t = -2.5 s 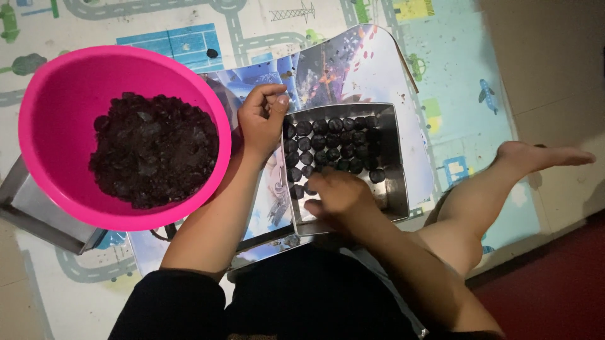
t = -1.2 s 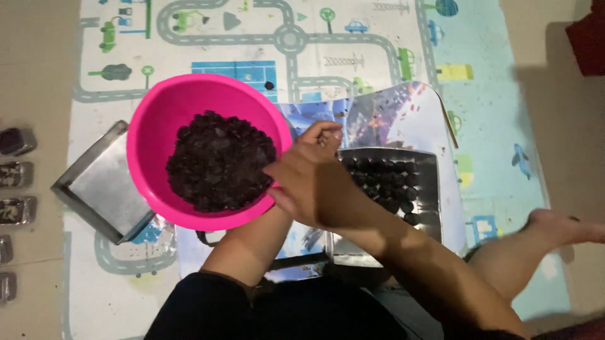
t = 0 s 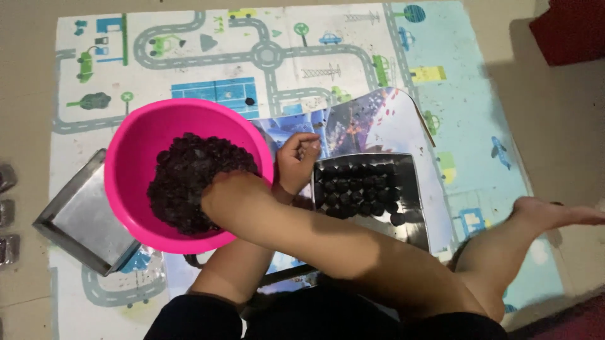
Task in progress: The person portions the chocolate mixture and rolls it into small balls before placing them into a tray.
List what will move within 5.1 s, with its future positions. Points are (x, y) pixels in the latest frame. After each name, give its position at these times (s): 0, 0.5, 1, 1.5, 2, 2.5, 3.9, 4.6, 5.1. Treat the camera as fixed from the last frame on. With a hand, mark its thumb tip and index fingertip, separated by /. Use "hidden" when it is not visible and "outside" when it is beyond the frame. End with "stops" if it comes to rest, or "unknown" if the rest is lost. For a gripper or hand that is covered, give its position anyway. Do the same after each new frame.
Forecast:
left hand: (316, 144)/(317, 137) (320, 144)/(321, 139) (320, 145)/(321, 139) (316, 144)/(317, 139) (317, 144)/(319, 139) (317, 144)/(317, 139) (312, 141)/(316, 136) (308, 138)/(316, 135) (303, 142)/(320, 137)
right hand: (224, 199)/(229, 197) (230, 189)/(235, 196) (230, 195)/(229, 196) (229, 193)/(234, 199) (227, 192)/(235, 200) (221, 191)/(212, 180) (340, 158)/(332, 177) (334, 153)/(326, 137) (326, 143)/(321, 134)

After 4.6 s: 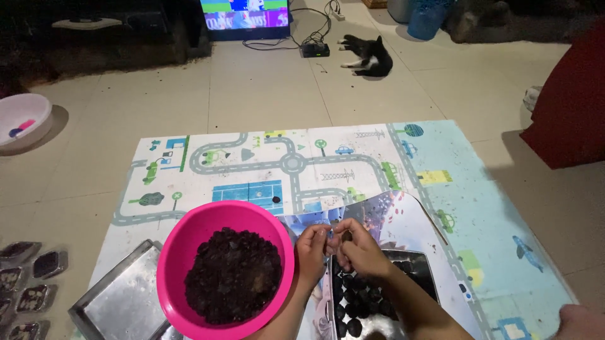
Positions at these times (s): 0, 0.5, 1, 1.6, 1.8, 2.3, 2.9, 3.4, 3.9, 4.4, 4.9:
left hand: (322, 232)/(329, 230) (317, 237)/(332, 232) (316, 240)/(335, 237) (314, 238)/(335, 237) (314, 238)/(334, 237) (314, 239)/(334, 237) stops
right hand: (345, 246)/(337, 232) (338, 237)/(333, 229) (337, 236)/(332, 242) (335, 238)/(327, 245) (333, 242)/(326, 249) (339, 234)/(332, 248) (338, 245)/(319, 240) (332, 241)/(326, 248) (340, 248)/(341, 249) (340, 251)/(337, 260) (343, 249)/(328, 247)

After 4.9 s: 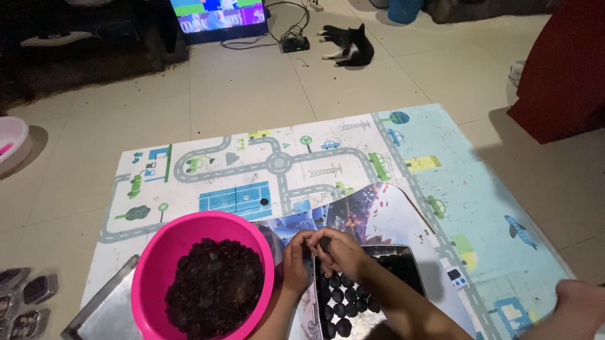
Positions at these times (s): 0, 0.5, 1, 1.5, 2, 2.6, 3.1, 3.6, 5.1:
hand-shaped dark chocolate ball: (323, 243) (322, 251) hidden hidden hidden (318, 249) (315, 237) (310, 227) (308, 232)
left hand: (294, 244)/(318, 238) (295, 242)/(320, 237) (292, 243)/(320, 236) (295, 243)/(319, 235) (294, 243)/(319, 235) (294, 238)/(320, 236) (303, 233)/(315, 234) (307, 235)/(315, 228) (297, 227)/(309, 234)
right hand: (326, 247)/(310, 246) (334, 259)/(315, 260) (333, 259)/(315, 263) (327, 263)/(323, 268) (329, 260)/(318, 265) (326, 263)/(308, 252) (314, 254)/(306, 233) (310, 238)/(302, 219) (308, 245)/(297, 226)

